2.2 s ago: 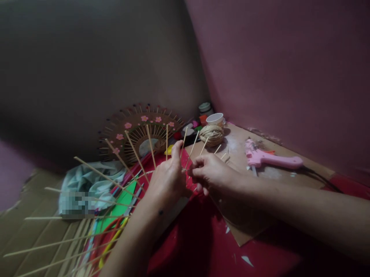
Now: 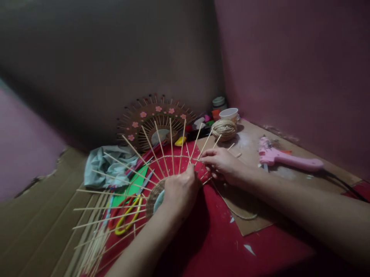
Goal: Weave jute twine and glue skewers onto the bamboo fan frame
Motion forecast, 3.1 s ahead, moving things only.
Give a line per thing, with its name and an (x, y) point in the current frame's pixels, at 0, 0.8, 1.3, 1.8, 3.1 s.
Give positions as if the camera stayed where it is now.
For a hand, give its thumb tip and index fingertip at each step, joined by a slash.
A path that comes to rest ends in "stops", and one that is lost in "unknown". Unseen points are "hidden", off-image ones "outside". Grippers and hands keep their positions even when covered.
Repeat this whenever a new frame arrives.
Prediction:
pink hot glue gun: (277, 157) (277, 157) (277, 156) hidden (211, 163)
bamboo skewer fan frame with pale blue hub: (161, 185) (161, 184) (164, 190) (164, 192) (161, 196)
jute twine strand: (214, 186) (211, 200) (221, 203) stops
left hand: (194, 175)/(192, 171) (192, 173)/(190, 177) (193, 178)/(192, 183) (197, 200)/(197, 189) (205, 203)/(200, 187)
right hand: (200, 161)/(202, 162) (215, 183)/(207, 187) (297, 165)/(282, 146) unknown

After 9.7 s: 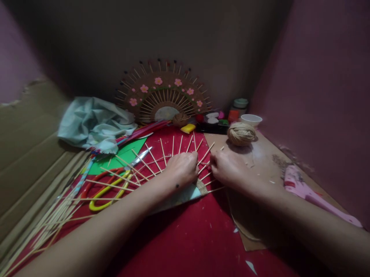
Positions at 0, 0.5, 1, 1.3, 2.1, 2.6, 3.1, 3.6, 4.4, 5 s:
jute twine strand: (227, 199) (229, 201) (228, 201) (228, 200) (228, 199) (223, 190) (223, 189) (223, 183) (237, 182) (241, 178)
left hand: (194, 165)/(195, 164) (199, 168)/(205, 161) (200, 169)/(205, 166) (203, 172)/(204, 168) (206, 170)/(203, 170) (207, 169)/(207, 169) (210, 168)/(205, 172) (211, 171)/(206, 172) (209, 171)/(205, 177) (208, 171)/(205, 176)
right hand: (213, 162)/(212, 165) (214, 162)/(212, 165) (215, 164)/(212, 168) (214, 164)/(213, 168) (229, 173)/(230, 180) (232, 199)/(235, 203) (236, 193)/(235, 198) (237, 183)/(233, 186) (241, 153)/(234, 153) (249, 156)/(245, 160)

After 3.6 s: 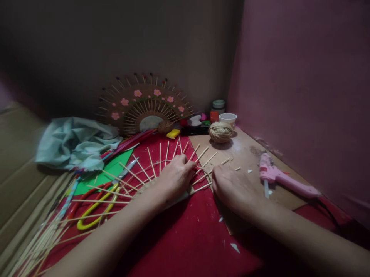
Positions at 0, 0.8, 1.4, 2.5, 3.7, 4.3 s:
jute twine strand: (209, 180) (223, 177) (226, 172) (212, 182) (214, 185) (214, 186)
left hand: (196, 170)/(192, 173) (194, 171)/(192, 177) (193, 171)/(191, 177) (194, 173)/(196, 169) (201, 179)/(204, 177) (199, 175)/(205, 171)
right hand: (219, 177)/(217, 181) (221, 149)/(215, 151) (229, 152)/(226, 156) (224, 181)/(222, 187) (228, 189)/(227, 194) (225, 192)/(225, 195)

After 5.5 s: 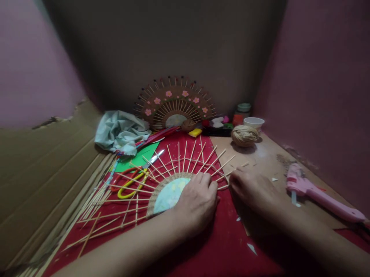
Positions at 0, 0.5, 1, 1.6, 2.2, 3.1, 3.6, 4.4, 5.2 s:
pink hot glue gun: (306, 187) (306, 187) (306, 187) (306, 187) (306, 187) (306, 187) (306, 187) (304, 184) (298, 182)
bamboo skewer fan frame with pale blue hub: (173, 178) (174, 179) (175, 176) (177, 176) (177, 174) (171, 167) (174, 173) (176, 175) (175, 176)
jute twine strand: (225, 179) (223, 177) (226, 181) (227, 186) (236, 176) (235, 193) (241, 216) (252, 211) (252, 211)
left hand: (216, 194)/(214, 193) (218, 190)/(214, 186) (218, 186)/(215, 185) (221, 185)/(217, 188) (213, 177)/(217, 174) (207, 168)/(222, 156) (212, 175)/(223, 169) (217, 176)/(222, 167) (219, 181)/(221, 174)
right hand: (235, 179)/(234, 186) (231, 181)/(229, 181) (236, 185)/(234, 188) (238, 188)/(237, 190) (254, 179)/(247, 175) (257, 203)/(250, 205) (263, 233)/(261, 245) (310, 192)/(309, 177) (291, 191)/(283, 179)

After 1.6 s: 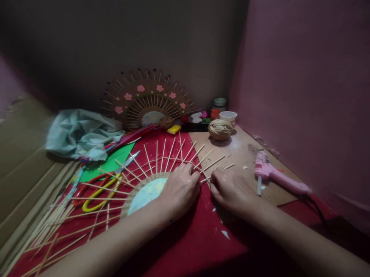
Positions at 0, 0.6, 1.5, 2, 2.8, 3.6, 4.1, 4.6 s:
pink hot glue gun: (271, 171) (271, 171) (271, 171) (271, 171) (269, 169) (263, 169) (269, 167) (242, 151)
bamboo skewer fan frame with pale blue hub: (153, 178) (153, 176) (143, 170) (150, 175) stops
jute twine strand: (207, 180) (214, 170) (213, 186) (218, 207) (228, 201) stops
left hand: (198, 181)/(196, 184) (191, 174)/(196, 170) (183, 166)/(198, 153) (189, 172)/(200, 165) (195, 173)/(200, 163) (197, 177)/(199, 169) (219, 222)/(223, 213) (218, 224)/(223, 216)
right hand: (215, 181)/(214, 184) (227, 171)/(221, 168) (230, 193)/(224, 196) (234, 221)/(233, 231) (274, 176)/(273, 163) (257, 178)/(252, 168) (276, 176)/(274, 172) (241, 166)/(243, 172)

